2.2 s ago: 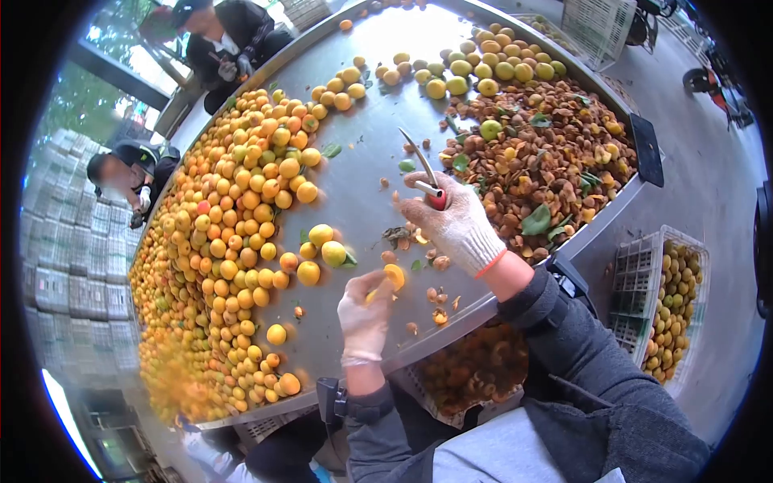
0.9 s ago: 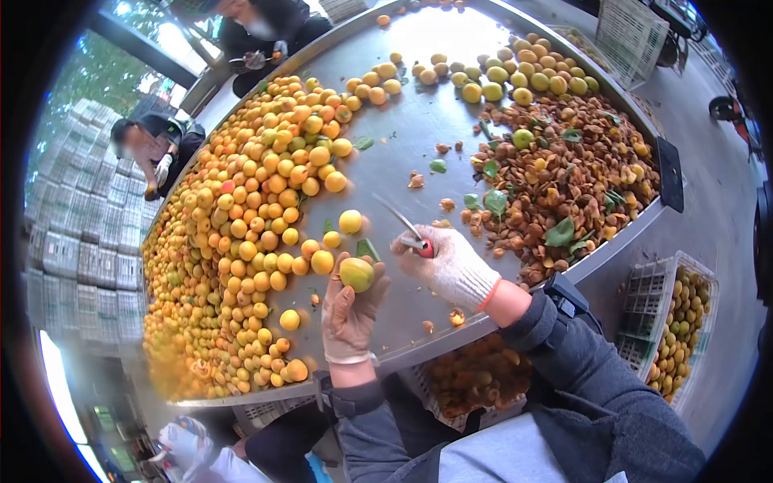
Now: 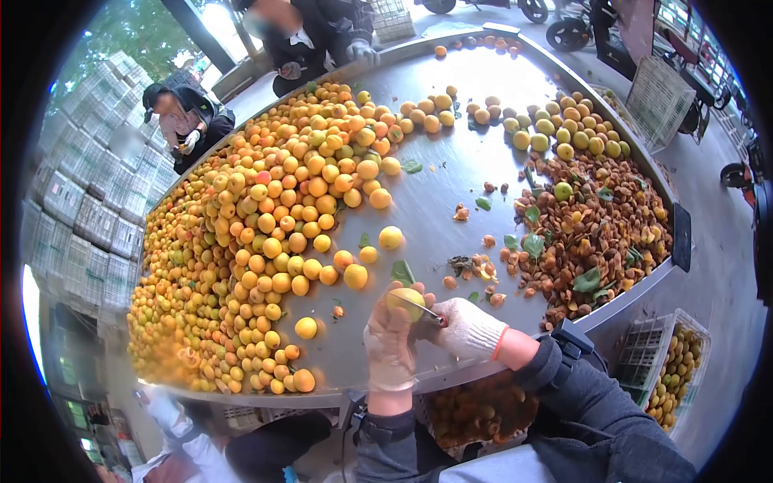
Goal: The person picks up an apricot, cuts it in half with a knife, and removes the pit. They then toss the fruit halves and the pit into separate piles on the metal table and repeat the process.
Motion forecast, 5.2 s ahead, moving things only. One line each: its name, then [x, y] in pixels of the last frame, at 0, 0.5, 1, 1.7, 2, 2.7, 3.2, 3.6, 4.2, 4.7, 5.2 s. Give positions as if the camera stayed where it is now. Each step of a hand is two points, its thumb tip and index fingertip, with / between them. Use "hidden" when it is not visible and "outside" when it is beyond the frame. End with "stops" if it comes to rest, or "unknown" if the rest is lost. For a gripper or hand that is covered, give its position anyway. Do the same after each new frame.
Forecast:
left hand: [402, 310]/[401, 286] [437, 320]/[407, 289] [437, 316]/[408, 284] [447, 315]/[420, 286] [432, 314]/[416, 285] [444, 315]/[409, 288] [437, 317]/[410, 287] [421, 312]/[405, 279] [431, 302]/[417, 285] [407, 294]/[402, 282] [403, 297]/[393, 286]
right hand: [424, 333]/[426, 332] [428, 336]/[429, 337] [423, 333]/[423, 330] [425, 338]/[425, 339] [427, 330]/[426, 328] [426, 332]/[428, 333] [425, 332]/[425, 329] [429, 326]/[422, 326] [426, 333]/[433, 331] [437, 330]/[439, 308] [428, 333]/[434, 319]

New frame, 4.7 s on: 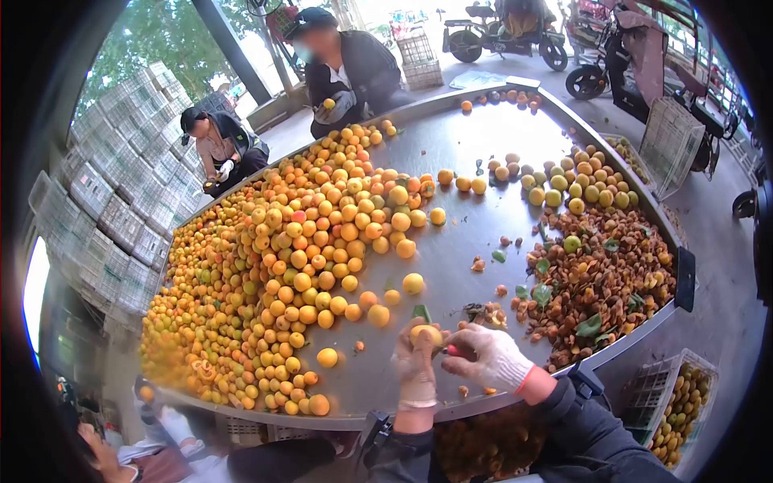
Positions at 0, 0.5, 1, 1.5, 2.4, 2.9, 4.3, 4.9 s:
red-handled curved knife: [447, 349] [440, 353] [445, 356] [450, 360] [455, 357] [457, 350] [448, 339] [458, 337]
greenish-yellow apricot: [425, 337] [418, 341] [427, 341] [435, 344] [437, 342] [440, 339] [430, 316] [449, 314]
left hand: [425, 332]/[421, 322] [421, 335]/[412, 325] [430, 338]/[421, 326] [432, 339]/[428, 323] [451, 347]/[437, 323] [462, 347]/[436, 320] [415, 333]/[398, 323] [393, 337]/[396, 323]
right hand: [448, 364]/[452, 345] [440, 367]/[446, 356] [440, 369]/[450, 361] [443, 367]/[448, 360] [443, 365]/[443, 356] [443, 359]/[435, 348] [476, 306]/[462, 304] [457, 350]/[466, 345]

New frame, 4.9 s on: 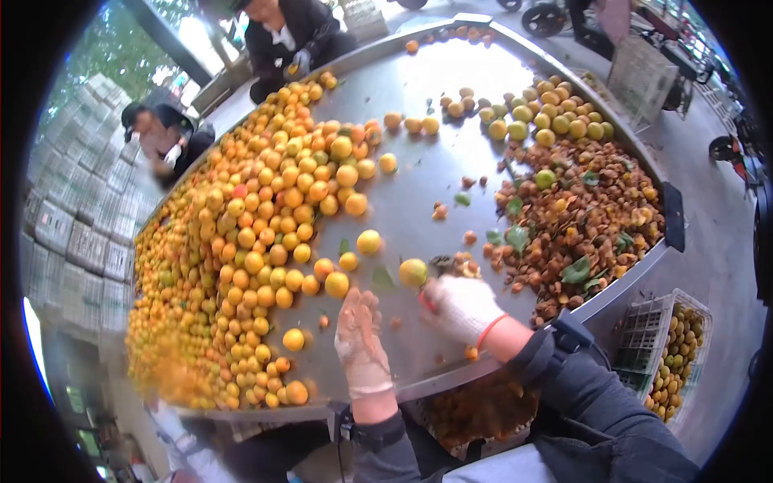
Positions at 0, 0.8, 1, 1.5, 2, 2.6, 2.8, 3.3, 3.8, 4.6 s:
red-handled curved knife: [426, 299] [402, 312] [413, 324] [416, 316] [424, 330] [431, 316] [429, 315] [413, 322] [430, 353] [427, 312]
greenish-yellow apricot: [413, 273] [361, 295] [368, 303] [382, 303] [394, 310] [411, 305] [404, 304] [380, 302] [414, 345] [400, 309]
left hand: [351, 311]/[353, 292] [380, 306]/[372, 285] [393, 304]/[382, 282] [410, 310]/[395, 282] [416, 317]/[401, 283] [436, 319]/[404, 282] [425, 311]/[391, 280] [409, 307]/[376, 278] [402, 335]/[443, 339] [392, 301]/[392, 288]
right hand: [428, 314]/[437, 307] [406, 323]/[395, 309] [416, 347]/[400, 319] [420, 334]/[419, 334] [417, 341]/[414, 339] [417, 339]/[417, 337] [417, 331]/[413, 320] [419, 342]/[407, 321] [437, 381]/[409, 360] [440, 320]/[435, 312]

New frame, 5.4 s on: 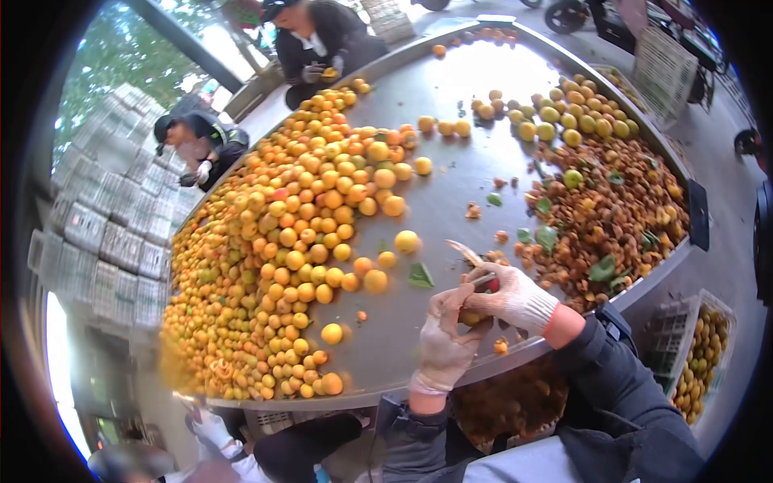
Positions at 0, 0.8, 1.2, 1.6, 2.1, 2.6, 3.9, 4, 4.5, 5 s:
red-handled curved knife: [481, 270] [474, 275] [470, 286] [509, 255] [486, 263] [518, 240] [535, 249] [529, 240] [524, 238] [522, 238]
greenish-yellow apricot: [472, 313] [467, 302] [439, 310] [488, 363] [470, 311] [475, 313] [481, 324] [484, 328] [477, 338] [481, 341]
apricot half: hidden hidden [455, 325] [487, 297] [500, 327] stops
left hand: [487, 318]/[469, 286] [464, 305]/[458, 282] [414, 293]/[415, 282] [461, 339]/[491, 338] [456, 311]/[469, 295] [483, 331]/[471, 293] [468, 306]/[480, 300] [470, 308]/[484, 303] [485, 323]/[482, 304] [471, 309]/[482, 291]
right hand: [465, 299]/[469, 283] [462, 300]/[460, 299] [455, 319]/[455, 303] [498, 286]/[488, 275] [473, 290]/[466, 281] [490, 258]/[482, 251] [493, 253]/[484, 260] [502, 227]/[492, 244] [509, 222]/[499, 241] [504, 228]/[493, 247]

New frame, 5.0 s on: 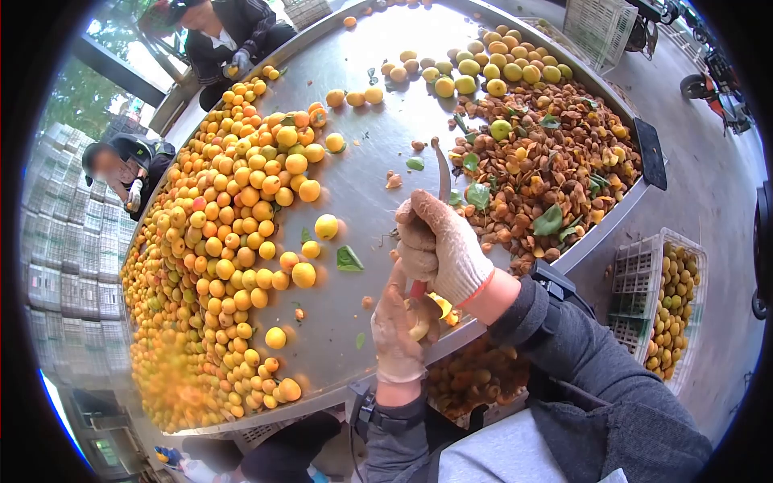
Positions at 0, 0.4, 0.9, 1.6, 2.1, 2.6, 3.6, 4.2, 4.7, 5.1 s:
red-handled curved knife: [441, 203] [444, 193] [385, 292] [397, 303] [466, 203] [480, 193] [408, 260] [385, 296] [395, 294] [391, 292]
greenish-yellow apricot: [418, 326] [377, 306] [380, 301] [385, 293] [440, 304] [493, 370] hidden hidden hidden hidden
yellow-orange apricot: [326, 226] [326, 226] [326, 226] [326, 226] [326, 226] [326, 226] [357, 272] [348, 284] [373, 289] [373, 289]
left hand: [395, 294]/[410, 268] [335, 289]/[359, 266] [354, 278]/[368, 263] [360, 288]/[381, 269] [441, 305]/[428, 288] [501, 379]/[493, 346] [339, 282]/[345, 253] [324, 297]/[344, 266] [398, 298]/[360, 264] [403, 294]/[357, 269]
right hand: [417, 195]/[407, 219] [411, 196]/[400, 203] [383, 308]/[384, 290] [408, 314]/[395, 298] [449, 224]/[446, 215] [457, 221]/[451, 217] [403, 285]/[393, 285] [386, 316]/[381, 312] [398, 307]/[396, 301] [397, 304]/[389, 298]

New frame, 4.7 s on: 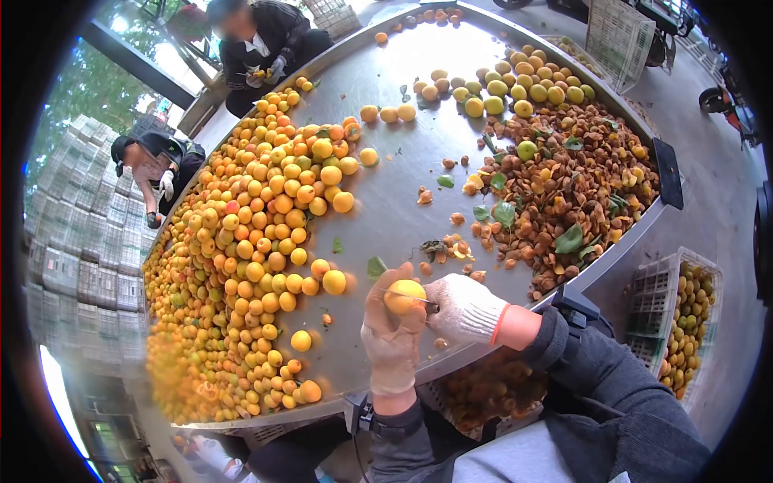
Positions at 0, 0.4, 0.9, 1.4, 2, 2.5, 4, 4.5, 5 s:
red-handled curved knife: [424, 303] [420, 301] [419, 306] [423, 305] [442, 269] [451, 321] [473, 227] [411, 298] [410, 287]
yellow-orange apricot: [405, 297] [404, 297] [401, 301] [406, 302] [424, 291] [381, 307] [432, 309] [423, 304] [413, 299]
left hand: [429, 305]/[394, 273] [432, 303]/[390, 277] [432, 306]/[395, 281] [429, 311]/[393, 280] [442, 298]/[413, 270] [344, 302]/[376, 284] [409, 282]/[423, 273] [394, 289]/[390, 270] [394, 289]/[400, 270]
right hand: [426, 315]/[424, 310] [425, 312]/[418, 307] [419, 316]/[415, 311] [424, 324]/[424, 327] [430, 305]/[424, 275] [454, 347]/[436, 341] [447, 214]/[444, 201] [416, 306]/[406, 285] [414, 305]/[411, 283]

